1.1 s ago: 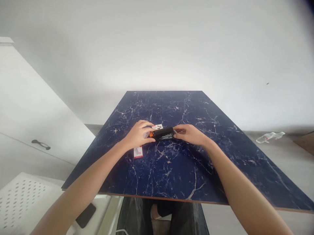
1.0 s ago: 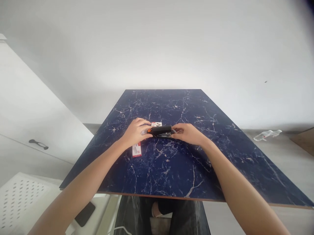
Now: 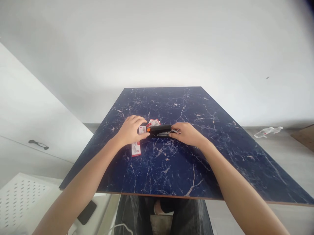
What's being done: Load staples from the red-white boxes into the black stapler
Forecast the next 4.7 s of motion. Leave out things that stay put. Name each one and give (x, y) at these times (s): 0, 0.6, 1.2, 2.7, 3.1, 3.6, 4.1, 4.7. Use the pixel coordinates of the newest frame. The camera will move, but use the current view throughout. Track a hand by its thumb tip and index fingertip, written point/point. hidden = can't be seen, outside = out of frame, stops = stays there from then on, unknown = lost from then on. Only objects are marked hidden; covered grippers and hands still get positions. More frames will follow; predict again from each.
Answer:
black stapler with orange button: (159, 130) (163, 132) (172, 137) (164, 133) (160, 132) stops
left hand: (149, 133)/(148, 123) (157, 139)/(159, 131) (163, 147)/(166, 137) (151, 137)/(153, 132) (148, 134)/(149, 130) stops
right hand: (170, 133)/(171, 134) (175, 134)/(175, 135) (182, 139)/(181, 138) (181, 137)/(179, 135) (188, 129)/(187, 129) (178, 134)/(176, 132) (176, 136)/(176, 134) (181, 139)/(183, 136)

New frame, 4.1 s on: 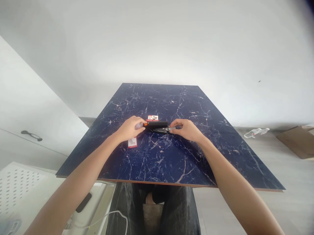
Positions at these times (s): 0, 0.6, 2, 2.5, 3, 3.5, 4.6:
red-white staple box: (139, 125) (139, 125) (139, 125) (140, 129) (147, 135) stops
left hand: (145, 128)/(146, 124) (145, 130)/(147, 122) (152, 140)/(155, 129) (144, 136)/(146, 124) (152, 134)/(157, 124) (148, 130)/(153, 124) (148, 142)/(149, 134)
right hand: (171, 130)/(171, 128) (176, 133)/(177, 130) (167, 130)/(170, 113) (168, 130)/(166, 121) (168, 130)/(165, 123) (169, 117)/(164, 116) (169, 120)/(165, 119)

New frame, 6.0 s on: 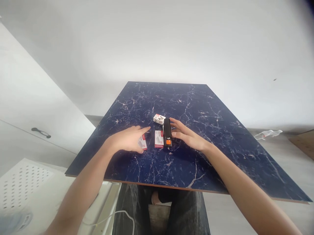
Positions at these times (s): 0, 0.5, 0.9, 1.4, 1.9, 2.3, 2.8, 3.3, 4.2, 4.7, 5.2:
black stapler with orange button: (167, 132) (167, 132) (167, 132) (167, 132) (167, 132) (167, 132) (167, 132) (167, 132) (167, 132) (168, 132) (198, 118)
red-white staple box: (143, 142) (159, 136) (160, 135) (160, 136) (160, 137) (160, 137) (160, 136) (160, 136) (160, 136) (160, 136) (194, 120)
red-white staple box: (159, 138) (159, 138) (159, 138) (159, 138) (159, 138) (159, 138) (159, 138) (159, 138) (161, 147) (161, 148) (197, 128)
small white box with a black picture: (159, 119) (159, 119) (159, 119) (159, 119) (159, 119) (159, 119) (160, 120) (158, 121) (159, 125) (159, 125) (190, 113)
left hand: (143, 151)/(150, 126) (160, 146)/(163, 122) (159, 146)/(163, 122) (161, 146)/(165, 124) (164, 149)/(167, 124) (162, 153)/(165, 120) (156, 129)/(159, 114) (150, 125)/(158, 121) (156, 140)/(156, 116) (156, 150)/(158, 117) (191, 132)/(187, 105)
right hand: (173, 132)/(169, 118) (172, 133)/(169, 118) (172, 132)/(169, 118) (172, 133)/(169, 117) (172, 133)/(169, 118) (172, 133)/(169, 118) (175, 133)/(173, 115) (175, 132)/(170, 120) (175, 132)/(171, 120) (176, 132)/(172, 124) (206, 108)/(196, 116)

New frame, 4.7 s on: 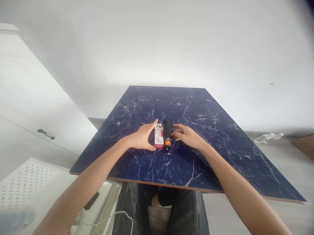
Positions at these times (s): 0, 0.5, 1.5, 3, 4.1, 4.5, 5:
black stapler with orange button: (167, 133) (196, 120) (228, 117) (228, 117) (225, 113) (224, 113) (217, 112)
red-white staple box: (159, 137) (191, 122) (221, 119) (221, 119) (215, 118) (213, 117) (208, 116)
red-white staple box: (159, 147) (191, 129) (221, 125) (221, 125) hidden hidden hidden
small white box with a black picture: (158, 127) (188, 115) (213, 114) (213, 114) (213, 114) (212, 113) (206, 112)
left hand: (155, 150)/(158, 119) (189, 133)/(185, 108) (162, 111)/(162, 100) (164, 117)/(163, 114) stops
right hand: (175, 134)/(171, 126) (203, 111)/(194, 118) (177, 112)/(184, 100) (176, 119)/(176, 115) (214, 114)/(232, 110) (211, 119)/(226, 113) (205, 114)/(222, 110)

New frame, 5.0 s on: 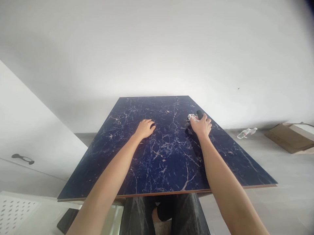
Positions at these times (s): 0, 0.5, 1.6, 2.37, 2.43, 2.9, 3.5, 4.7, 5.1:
black stapler with orange button: (201, 116) (201, 116) (141, 119) (125, 123) (125, 122) (126, 123) (128, 123) (128, 124) (133, 125)
red-white staple box: (194, 121) (196, 121) (136, 125) (117, 124) (117, 124) (117, 124) (115, 125) (109, 126) (109, 126)
red-white staple box: hidden (196, 127) (137, 131) hidden hidden hidden (116, 130) stops
small white box with a black picture: (191, 117) (191, 117) (137, 120) (122, 119) stops
left hand: (155, 126)/(155, 123) (151, 125)/(152, 122) (120, 127)/(122, 123) (124, 129)/(121, 121) (124, 129)/(121, 120) (124, 129)/(120, 120) (120, 128)/(118, 124) (109, 125)/(109, 124) (119, 130)/(114, 131)
right hand: (192, 119)/(204, 114) (202, 118)/(202, 117) (142, 120)/(145, 120) (134, 113)/(131, 113) (135, 111)/(132, 112) (133, 116)/(130, 115) (140, 122)/(136, 120) (142, 119)/(139, 118) (147, 114)/(147, 113)

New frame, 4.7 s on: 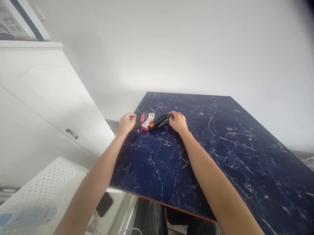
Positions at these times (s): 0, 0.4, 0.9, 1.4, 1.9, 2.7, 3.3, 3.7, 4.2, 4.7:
black stapler with orange button: (159, 122) (166, 124) stops
red-white staple box: (146, 125) (147, 125) (154, 121) (163, 123) (161, 124) (168, 130) (167, 134) (173, 132) (172, 129) (166, 125)
silver strip of staples: hidden (175, 116) (176, 122) (175, 122) (174, 123) (173, 124) (172, 124) (176, 123) (175, 121) (175, 119)
left hand: (138, 118)/(138, 118) (147, 126)/(142, 126) (152, 119)/(150, 114) (155, 123)/(158, 117) (155, 122)/(155, 118) (161, 127)/(163, 122) (161, 126)/(161, 124) (167, 134)/(163, 124) (165, 131)/(162, 126) (162, 126)/(158, 118)
right hand: (172, 118)/(168, 116) (177, 113)/(177, 111) (177, 125)/(177, 123) (178, 124)/(177, 124) (176, 125)/(175, 122) (173, 128)/(172, 126) (171, 128)/(171, 122) (174, 125)/(175, 120) (174, 126)/(174, 121) (173, 127)/(177, 116)

